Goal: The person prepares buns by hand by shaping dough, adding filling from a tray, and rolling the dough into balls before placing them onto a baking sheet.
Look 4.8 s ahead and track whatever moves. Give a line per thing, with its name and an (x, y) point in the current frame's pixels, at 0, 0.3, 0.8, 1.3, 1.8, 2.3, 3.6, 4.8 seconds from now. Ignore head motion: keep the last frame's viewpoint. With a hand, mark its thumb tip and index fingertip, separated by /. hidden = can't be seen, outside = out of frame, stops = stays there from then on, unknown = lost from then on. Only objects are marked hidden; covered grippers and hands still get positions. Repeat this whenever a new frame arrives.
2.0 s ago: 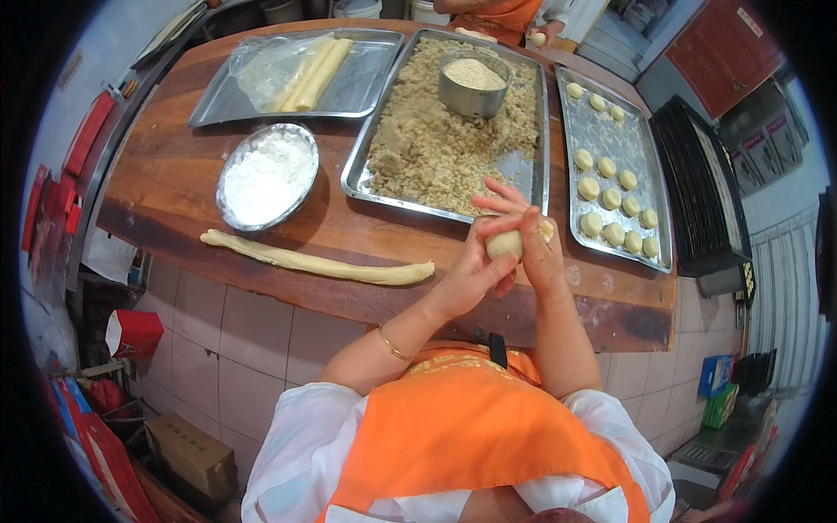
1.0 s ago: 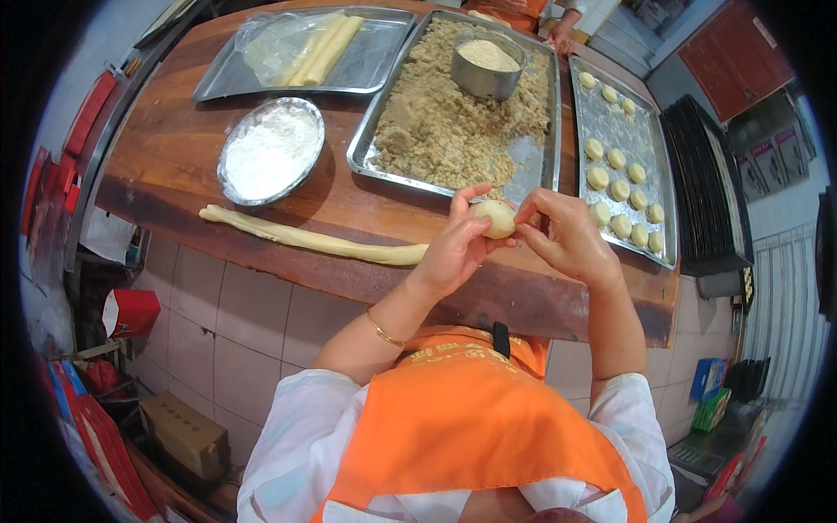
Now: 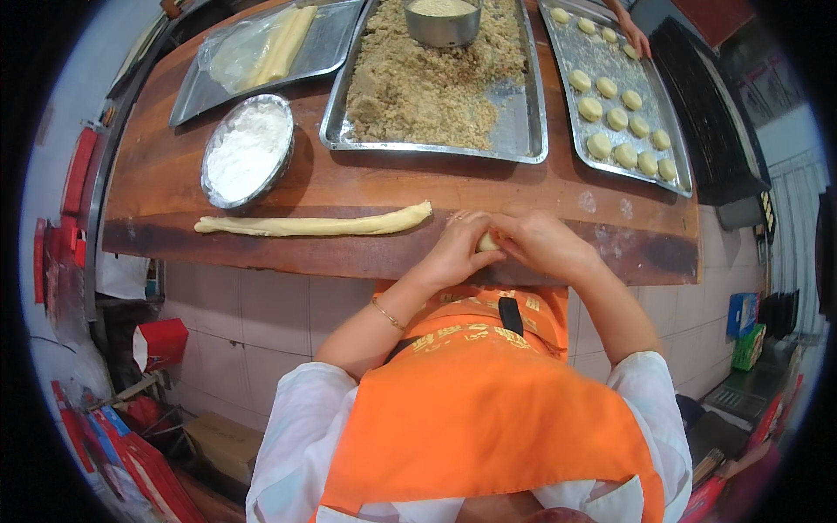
round filled dough bun: (488, 242) (476, 242) (473, 239) (470, 237) (467, 234) hidden (651, 123) (649, 108)
left hand: (500, 257)/(502, 229) (486, 255)/(490, 225) (500, 210)/(497, 175) (497, 213)/(499, 179) (488, 189)/(492, 173) (506, 214)/(504, 180) (464, 179)/(486, 185) (387, 235)/(387, 211)
right hand: (502, 244)/(497, 234) (517, 224)/(516, 208) (547, 226)/(551, 205) (552, 224)/(554, 206) (553, 232)/(553, 215) (539, 239)/(538, 224) (643, 120)/(657, 115) (424, 223)/(419, 199)

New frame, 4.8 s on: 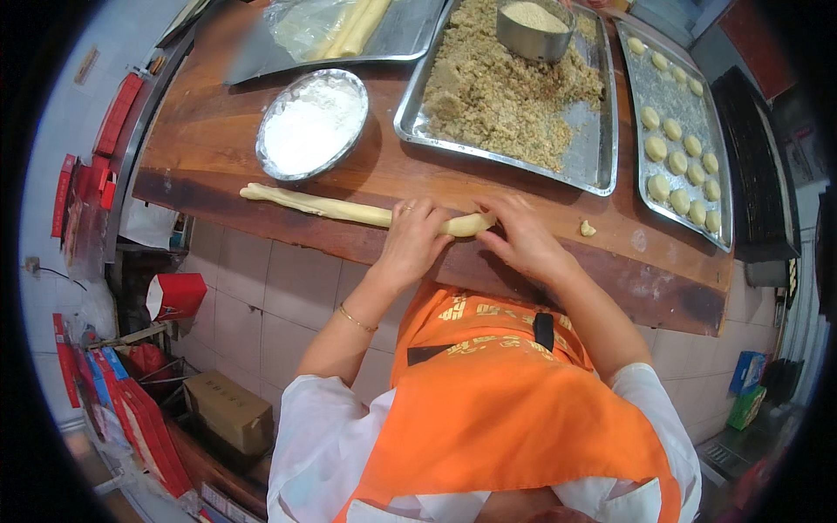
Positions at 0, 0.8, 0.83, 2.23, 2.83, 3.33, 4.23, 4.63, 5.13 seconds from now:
long dough rope: (366, 214) (359, 220) (356, 219) (343, 216) stops
round filled dough bun: hidden (477, 236) (481, 232) hidden hidden (503, 254) (511, 208) (507, 201) (501, 182)
left hand: (444, 238)/(449, 215) (454, 234)/(458, 219) (454, 234)/(459, 215) (541, 253)/(552, 210) (551, 240)/(557, 208) (537, 221)/(544, 196) (501, 193)/(511, 190) (494, 184)/(512, 178) (495, 162)/(505, 159)
right hand: (486, 234)/(484, 209) (471, 241)/(466, 242) (477, 236)/(468, 238) (561, 174)/(559, 158) (515, 141)/(514, 119) (548, 103)/(536, 114) (587, 101)/(556, 95) (579, 103)/(568, 124) (579, 102)/(558, 110)

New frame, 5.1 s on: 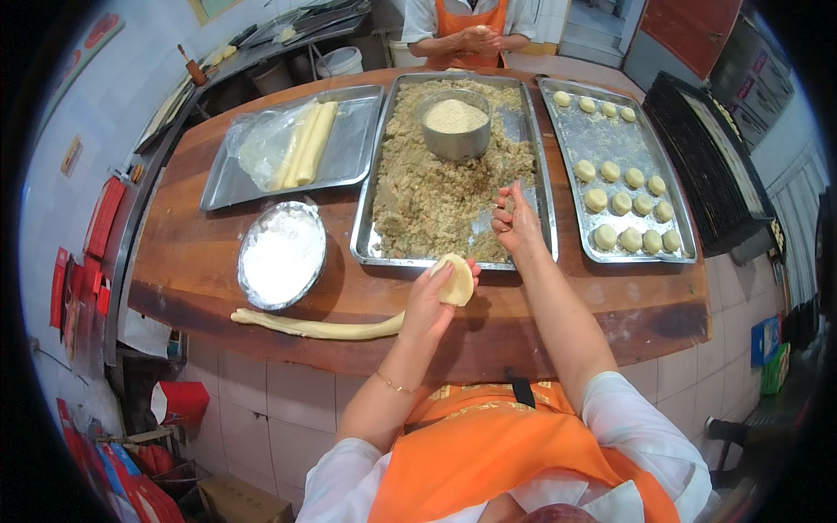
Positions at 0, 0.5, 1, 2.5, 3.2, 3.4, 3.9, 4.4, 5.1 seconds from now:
round filled dough bun: (454, 280) (470, 227) (459, 219) (417, 249) (441, 240) (442, 241) (457, 232) (459, 240) (469, 256)
lump of brown filling: (507, 205) hidden hidden (418, 248) (443, 238) (444, 239) (459, 230) (461, 240) hidden
left hand: (444, 265)/(454, 257) (451, 211)/(465, 204) (460, 213)/(468, 208) (395, 237)/(408, 225) (414, 225)/(430, 217) (416, 224)/(432, 217) (435, 215)/(452, 208) (437, 218)/(451, 217) (445, 229)/(461, 230)
right hand: (514, 180)/(497, 193) (476, 203)/(470, 198) (467, 231)/(468, 219) (468, 258)/(449, 253) (474, 214)/(469, 204) (476, 208)/(472, 207) (468, 225)/(460, 216) (471, 231)/(459, 207) (464, 245)/(457, 229)

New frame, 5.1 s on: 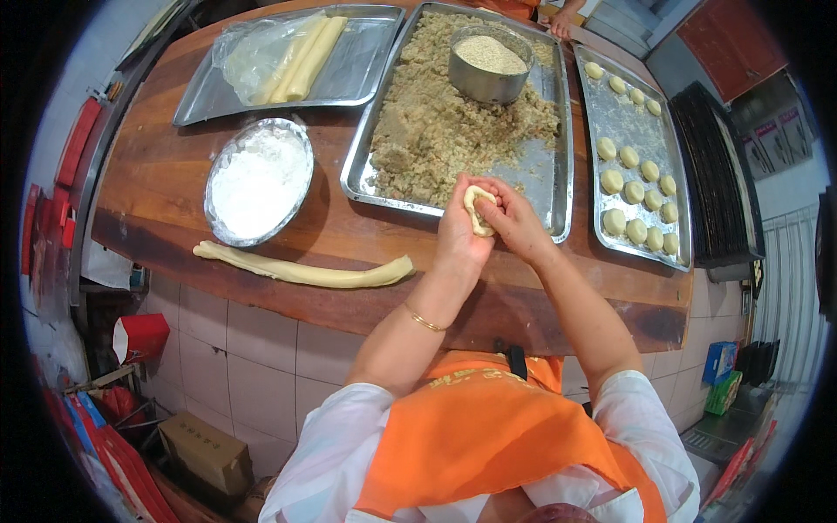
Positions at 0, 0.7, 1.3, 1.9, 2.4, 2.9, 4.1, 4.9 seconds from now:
round filled dough bun: (480, 209) (472, 212) (474, 220) (479, 225) (507, 220) (525, 229) (538, 256) (516, 246)
small dough scrap: hidden hidden hidden hidden hidden hidden (591, 248) (561, 230)
left hand: (458, 173)/(477, 178) (451, 178)/(465, 180) (457, 182)/(477, 190) (453, 187)/(486, 189) (479, 202)/(511, 186) (499, 217)/(530, 203) (523, 257)/(545, 234) (502, 234)/(522, 215)
right hand: (480, 197)/(471, 177) (466, 215)/(464, 172) (471, 216)/(457, 180) (468, 257)/(466, 192) (491, 228)/(481, 191) (531, 215)/(492, 202) (580, 227)/(499, 234) (541, 236)/(553, 229)

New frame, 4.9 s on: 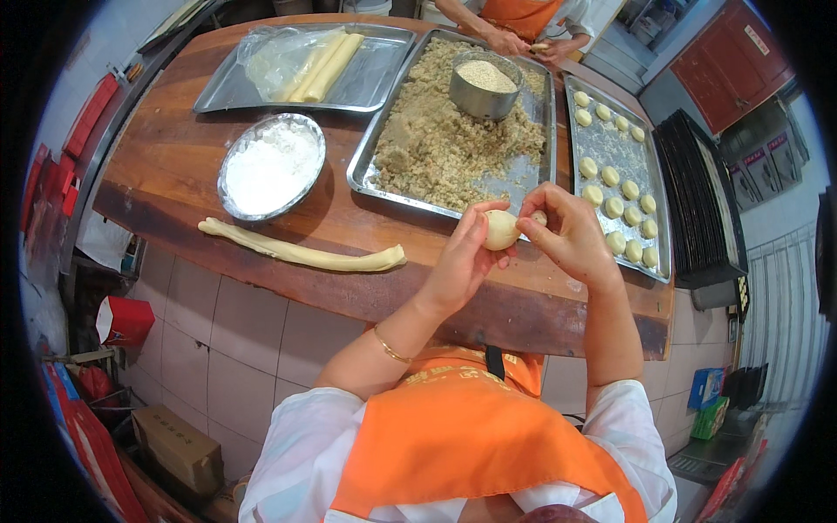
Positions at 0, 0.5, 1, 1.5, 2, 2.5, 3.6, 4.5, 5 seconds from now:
round filled dough bun: (498, 230) (494, 227) (493, 242) (464, 285) (446, 286) hidden (486, 266) (589, 157) (589, 157)
small dough scrap: (539, 218) (533, 243) (527, 264) (522, 282) (516, 286) stops
left hand: (486, 215)/(504, 205) (472, 206)/(504, 209) (488, 220)/(509, 220) (470, 299)/(473, 268) (482, 248)/(475, 234) (473, 258)/(471, 231) (475, 230)/(504, 239) (426, 219)/(439, 218) (347, 282)/(346, 245)
right hand: (520, 222)/(531, 217) (520, 231)/(526, 220) (514, 242)/(520, 234) (498, 285)/(499, 278) (529, 296)/(532, 284) (533, 299)/(536, 291) (498, 280)/(507, 238) (605, 138)/(613, 134) (458, 248)/(453, 240)

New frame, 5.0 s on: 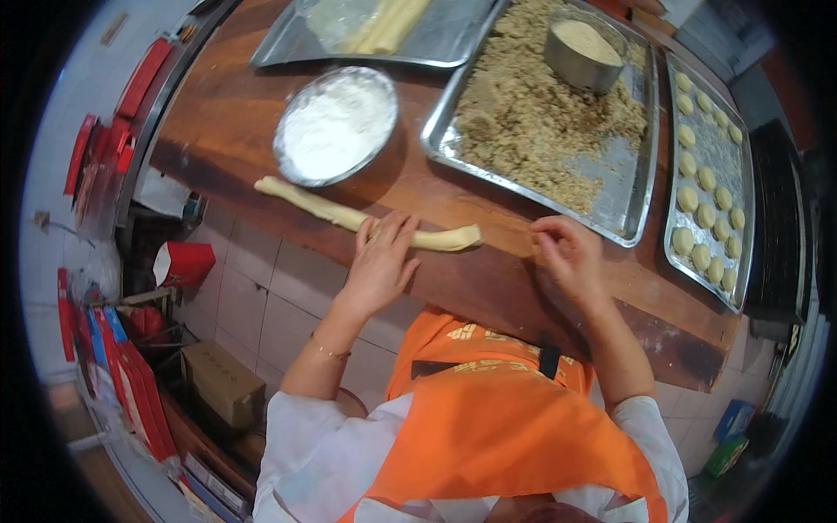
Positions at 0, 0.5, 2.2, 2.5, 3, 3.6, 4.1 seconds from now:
long dough rope: (364, 224) (353, 225) (352, 221) (352, 221) (352, 221) (352, 221) (334, 230)
left hand: (414, 256)/(416, 217) (430, 247)/(440, 230) (491, 258)/(493, 248) (475, 257)/(481, 247) (543, 274)/(554, 233) (463, 225)/(475, 194) (403, 248)/(401, 228)
right hand: (538, 236)/(534, 226) (434, 259)/(445, 240) (574, 293)/(578, 285) (493, 273)/(493, 262) (572, 248)/(569, 240) (566, 263)/(565, 255) (428, 244)/(417, 218)

